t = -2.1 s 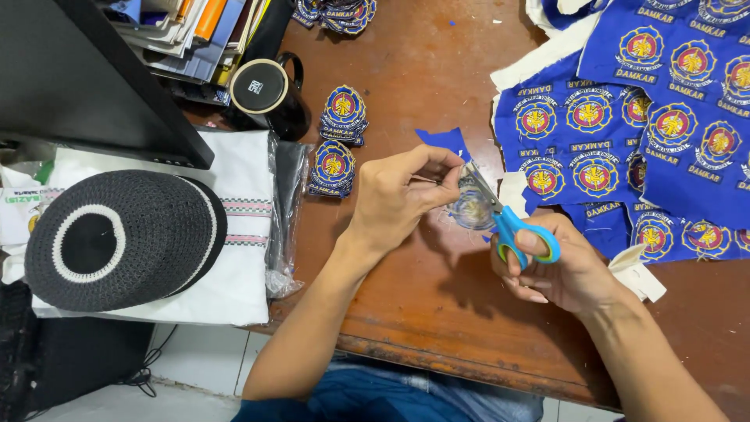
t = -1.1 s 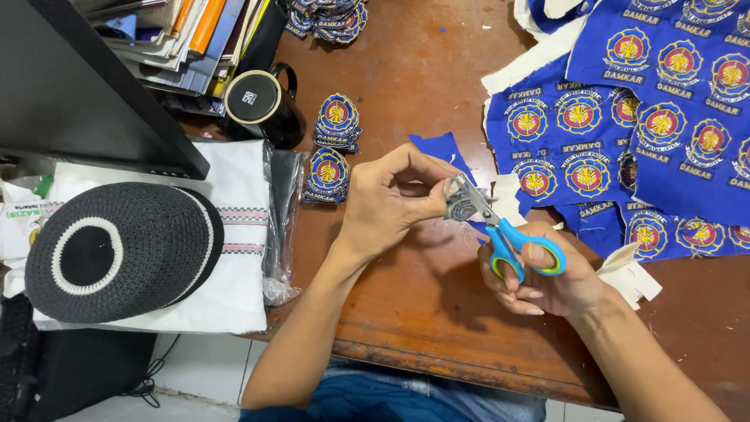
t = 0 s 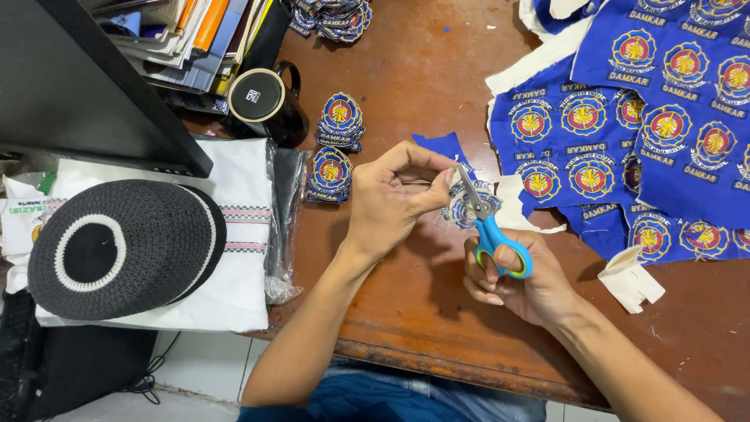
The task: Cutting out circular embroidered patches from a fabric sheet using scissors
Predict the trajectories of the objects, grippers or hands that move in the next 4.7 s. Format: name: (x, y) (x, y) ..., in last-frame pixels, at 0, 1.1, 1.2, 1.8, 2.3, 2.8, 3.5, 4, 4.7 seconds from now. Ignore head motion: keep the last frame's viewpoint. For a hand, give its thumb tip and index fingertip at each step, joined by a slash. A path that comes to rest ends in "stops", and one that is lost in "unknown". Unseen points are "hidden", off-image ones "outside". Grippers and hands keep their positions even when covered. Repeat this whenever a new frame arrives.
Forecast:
blue-handled scissors: (485, 223) (484, 224) (482, 227) (483, 224) (483, 225) (495, 225) (527, 190) (528, 192) (536, 190)
embroidered DAMKAR patch: (468, 200) (467, 193) (467, 194) (476, 193) (480, 201) (487, 197) (497, 225) (499, 226) (490, 209)
left hand: (454, 175)/(450, 164) (450, 167)/(447, 158) (452, 166)/(450, 155) (452, 164)/(450, 157) (441, 155)/(443, 166) (466, 184)/(459, 149) (489, 219)/(491, 189) (486, 211)/(485, 200) (478, 200)/(475, 188)
right hand: (494, 248)/(485, 279) (484, 253)/(486, 274) (487, 256)/(485, 278) (494, 250)/(480, 276) (493, 258)/(479, 279) (502, 262)/(492, 281) (504, 218)/(541, 229) (509, 220)/(541, 231) (506, 207)/(542, 226)

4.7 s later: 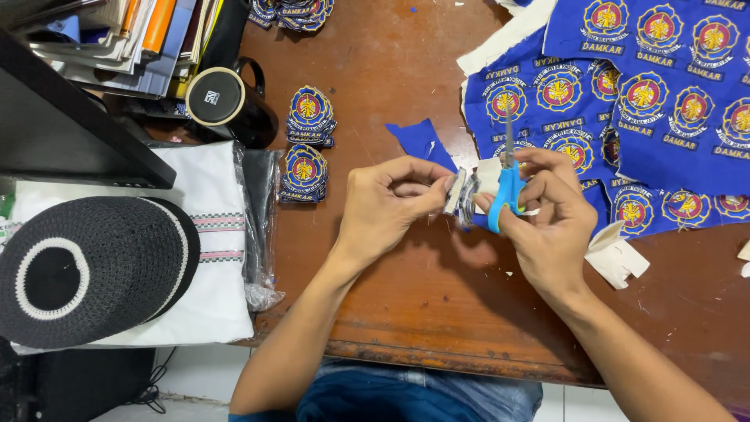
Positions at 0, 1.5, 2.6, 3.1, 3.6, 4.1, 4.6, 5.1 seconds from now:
blue-handled scissors: (510, 172) (450, 214) (451, 216) (454, 215) (454, 213) (506, 165) (495, 170) (499, 167)
embroidered DAMKAR patch: (464, 196) (441, 162) (444, 164) (438, 172) (431, 175) (415, 187) (410, 189) (432, 193)
left hand: (451, 187)/(448, 176) (424, 168)/(416, 162) (423, 171)/(419, 165) (421, 183)/(418, 176) (427, 180)/(423, 178) (414, 177)/(405, 182) (416, 205)/(407, 162) (440, 180)/(431, 169)
right hand: (480, 192)/(518, 210) (446, 247)/(476, 268) (445, 251)/(472, 270) (453, 250)/(484, 266) (452, 245)/(482, 266) (485, 196)/(528, 221) (476, 199)/(519, 219) (476, 196)/(504, 212)

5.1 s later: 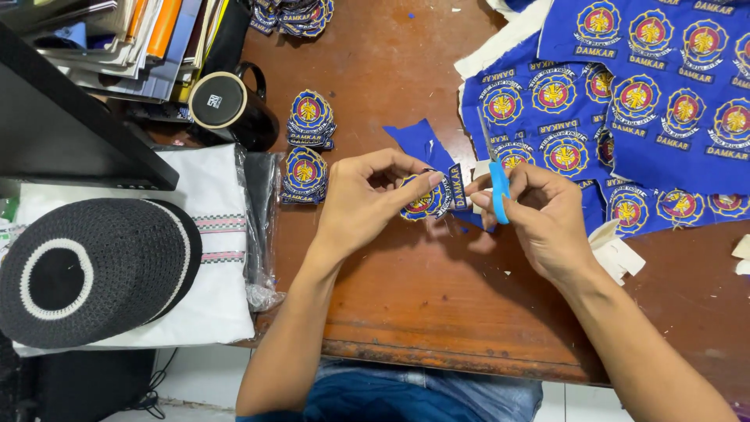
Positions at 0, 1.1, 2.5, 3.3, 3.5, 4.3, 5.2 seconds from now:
blue-handled scissors: (496, 169) (457, 205) (454, 207) (483, 177) (483, 174) (481, 173) (449, 212)
embroidered DAMKAR patch: (430, 195) (397, 177) (395, 181) (406, 190) (432, 203) (414, 192) (389, 178)
left hand: (438, 182)/(429, 171) (418, 162)/(409, 152) (412, 160)/(405, 153) (427, 170)/(419, 161) (452, 189)/(447, 178) (438, 182)/(431, 173) (411, 158)/(405, 154)
right hand: (473, 198)/(501, 213) (440, 239)/(468, 239) (440, 242)/(466, 247) (464, 206)/(482, 222) (462, 206)/(491, 215) (460, 207)/(478, 221) (439, 253)/(447, 249)

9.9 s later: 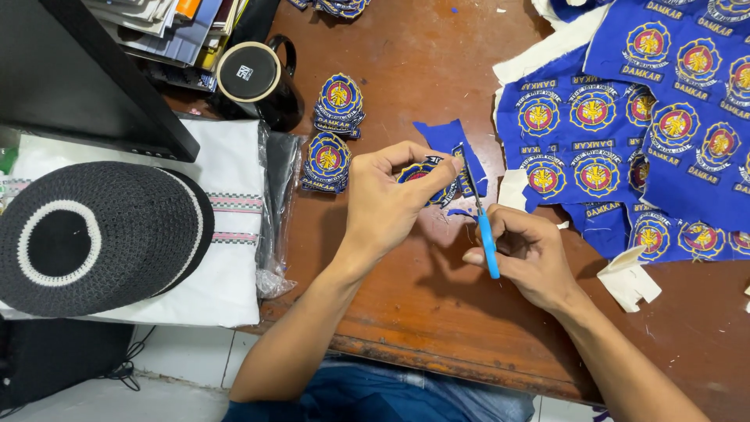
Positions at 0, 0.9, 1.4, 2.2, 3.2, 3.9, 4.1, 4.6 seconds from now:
embroidered DAMKAR patch: (431, 179) (430, 177) (428, 167) (425, 160) (422, 161) (430, 167) (435, 168) (437, 172)
left hand: (457, 163)/(448, 157) (455, 154)/(446, 152) (459, 150)/(447, 138) (460, 159)/(453, 128) (461, 161)/(455, 124) (471, 171)/(465, 132) (473, 175)/(470, 135) (475, 177)/(472, 139)
right hand: (462, 256)/(489, 259) (463, 254)/(486, 260) (463, 247)/(489, 252) (462, 232)/(477, 243) (459, 240)/(485, 237) (469, 239)/(487, 239) (474, 237)/(490, 236) (477, 235)/(494, 236)

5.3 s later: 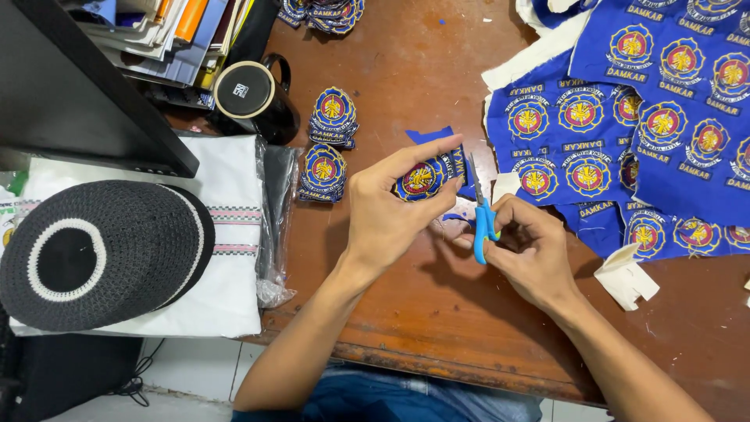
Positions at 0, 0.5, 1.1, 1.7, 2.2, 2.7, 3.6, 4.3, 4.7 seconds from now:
left hand: (458, 183)/(457, 140) (463, 186)/(462, 144) (462, 184)/(459, 140) (449, 167)/(455, 147) (450, 167)/(446, 144) (454, 167)/(442, 143) (452, 166)/(438, 145) (454, 168)/(441, 144) (454, 169)/(443, 141)

